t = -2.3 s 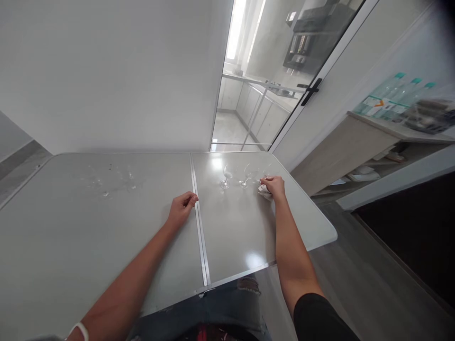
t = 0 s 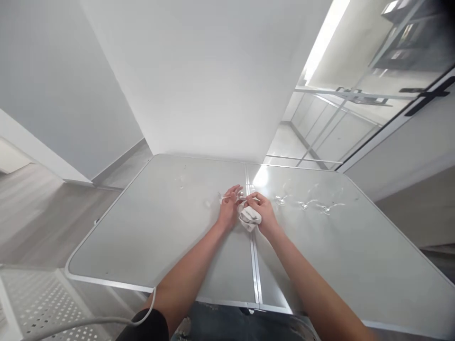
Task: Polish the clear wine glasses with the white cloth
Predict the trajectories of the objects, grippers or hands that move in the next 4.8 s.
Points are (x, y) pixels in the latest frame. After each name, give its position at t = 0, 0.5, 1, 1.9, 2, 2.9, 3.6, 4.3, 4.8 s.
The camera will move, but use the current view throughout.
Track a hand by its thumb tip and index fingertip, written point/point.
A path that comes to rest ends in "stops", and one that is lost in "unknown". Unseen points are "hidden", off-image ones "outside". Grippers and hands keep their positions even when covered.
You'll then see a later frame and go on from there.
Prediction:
white cloth: (250, 218) (261, 200) (259, 197) (251, 205) (248, 205) (246, 202) (247, 202) (249, 200) (259, 198)
clear wine glass: (232, 198) (234, 195) (235, 193) (243, 201) (242, 201) (240, 198) (240, 198) (242, 197) (249, 197)
left hand: (233, 191)/(238, 185) (229, 189)/(233, 184) (229, 188)/(232, 184) (238, 193)/(244, 193) (237, 191)/(243, 193) (234, 190)/(241, 190) (235, 190)/(238, 190) (238, 191)/(242, 192) (245, 197)/(243, 192)
right hand: (249, 196)/(250, 201) (267, 194)/(266, 192) (275, 191)/(262, 187) (257, 206)/(265, 184) (248, 214)/(260, 187) (247, 210)/(243, 193) (246, 211)/(239, 195) (248, 210)/(240, 196) (263, 199)/(263, 188)

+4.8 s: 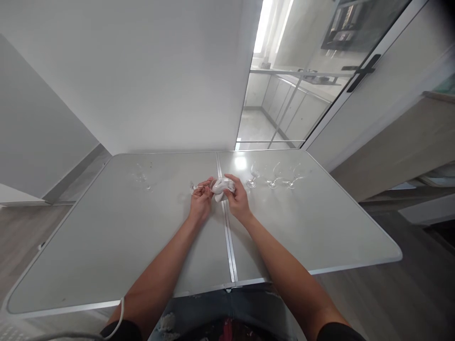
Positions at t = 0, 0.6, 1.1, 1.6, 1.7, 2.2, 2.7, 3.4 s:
white cloth: (223, 187) (246, 181) (229, 180) (227, 188) (228, 188) (238, 176) (236, 198) (222, 190)
clear wine glass: (215, 187) (236, 189) (225, 184) (225, 187) (227, 187) (232, 185) (232, 192) (229, 189)
left hand: (211, 187)/(210, 183) (228, 200)/(230, 206) (222, 193)/(223, 201) (218, 197)/(218, 204) (219, 196)/(219, 204) (223, 195)/(221, 203) (229, 203)/(228, 210) (223, 204)/(222, 207)
right hand: (226, 187)/(227, 175) (245, 179)/(249, 170) (239, 178)/(230, 178) (236, 183)/(229, 184) (237, 181)/(227, 187) (226, 187)/(233, 178) (247, 190)/(230, 186) (216, 196)/(213, 186)

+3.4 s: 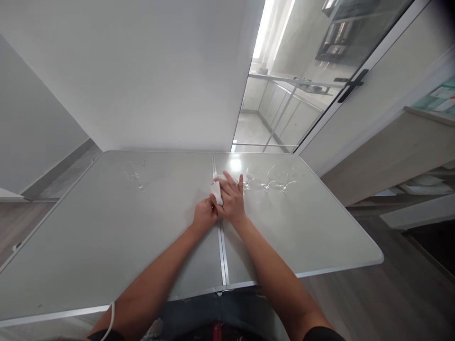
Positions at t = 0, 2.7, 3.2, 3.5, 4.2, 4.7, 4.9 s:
white cloth: (217, 192) (212, 209) (215, 209) (207, 198) (212, 201) (217, 199) (218, 198)
clear wine glass: (224, 191) (204, 188) (205, 187) (201, 186) (193, 185) (199, 195) (199, 198)
left hand: (217, 206)/(215, 209) (200, 187)/(206, 181) (199, 186)/(206, 182) (202, 186)/(203, 179) (197, 185)/(190, 177) (213, 194)/(206, 190) (214, 196)/(205, 189)
right hand: (210, 198)/(208, 188) (210, 198)/(210, 200) (207, 199)/(206, 202) (212, 201)/(206, 192) (224, 185)/(220, 185) (214, 194)/(217, 187) (216, 193)/(220, 184)

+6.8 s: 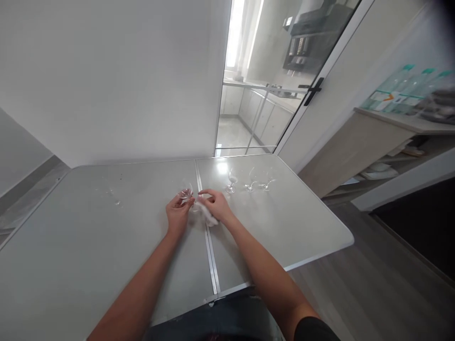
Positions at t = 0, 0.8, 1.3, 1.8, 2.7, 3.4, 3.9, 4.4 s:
white cloth: (208, 211) (253, 217) (252, 214) (264, 236) (190, 206) (191, 200) (197, 197) (187, 207)
clear wine glass: (188, 197) (245, 195) (243, 195) (245, 200) stops
clear wine glass: (111, 192) (111, 192) (111, 192) (111, 192) (111, 192) (104, 195) (183, 207) (186, 209)
left hand: (194, 199)/(188, 191) (205, 204)/(206, 200) (202, 202)/(203, 201) (202, 202)/(202, 200) (178, 196)/(174, 191) (119, 191)/(94, 190) (185, 211)/(181, 196) (190, 216)/(186, 200)
right hand: (202, 196)/(199, 199) (247, 204)/(246, 208) (246, 204)/(247, 209) (251, 217)/(253, 222) (198, 195)/(195, 196) (204, 193)/(204, 190) (196, 201)/(201, 193) (188, 214)/(188, 189)

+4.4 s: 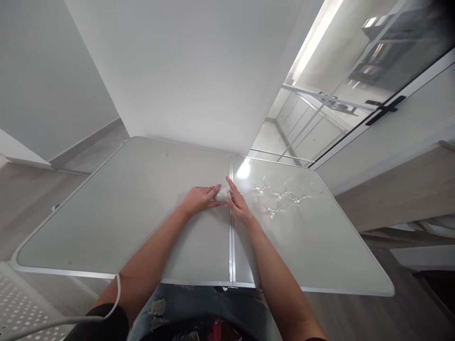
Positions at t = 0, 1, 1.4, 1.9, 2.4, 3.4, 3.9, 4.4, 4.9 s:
white cloth: (224, 194) (230, 193) (234, 193) (232, 195) (231, 194) (238, 191) (245, 190) (229, 190) (241, 182)
clear wine glass: (219, 195) (225, 194) (228, 194) (227, 195) (227, 195) (231, 193) (231, 193) (228, 194) (224, 186)
left hand: (221, 203)/(220, 188) (217, 196)/(220, 189) (219, 198)/(222, 189) (219, 198)/(221, 191) (219, 197)/(222, 189) (222, 198)/(224, 189) (223, 198)/(223, 193) (223, 199)/(221, 203) (219, 190)/(217, 194)
right hand: (225, 200)/(227, 178) (243, 188)/(236, 176) (248, 185)/(235, 181) (246, 184)/(234, 185) (245, 184)/(234, 182) (251, 182)/(240, 183) (260, 184)/(250, 182) (242, 186)/(240, 186) (233, 193)/(233, 194)

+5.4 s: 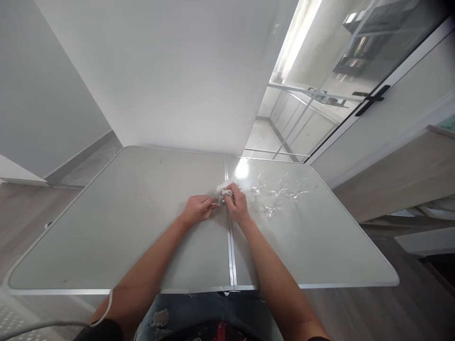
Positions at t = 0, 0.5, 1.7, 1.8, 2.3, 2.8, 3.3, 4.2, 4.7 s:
white cloth: (225, 192) (227, 185) (219, 191) (219, 194) (215, 196) (213, 204) (212, 208) (213, 209) (216, 208)
clear wine glass: (222, 197) (216, 188) (215, 184) (218, 184) (207, 187) (205, 186) (204, 187) (205, 186) (208, 186)
left hand: (215, 205)/(215, 203) (211, 193)/(211, 195) (211, 191)/(215, 189) (212, 192)/(216, 190) (209, 190)/(207, 179) (206, 189)/(205, 179) (204, 187)/(204, 178) (204, 188)/(209, 180) (206, 189)/(211, 181)
right hand: (226, 195)/(225, 196) (221, 198)/(221, 196) (214, 199)/(215, 198) (216, 198)/(220, 199) (213, 201)/(216, 199) (210, 202)/(216, 201) (211, 201)/(214, 200) (211, 202)/(213, 200) (213, 198)/(214, 199)

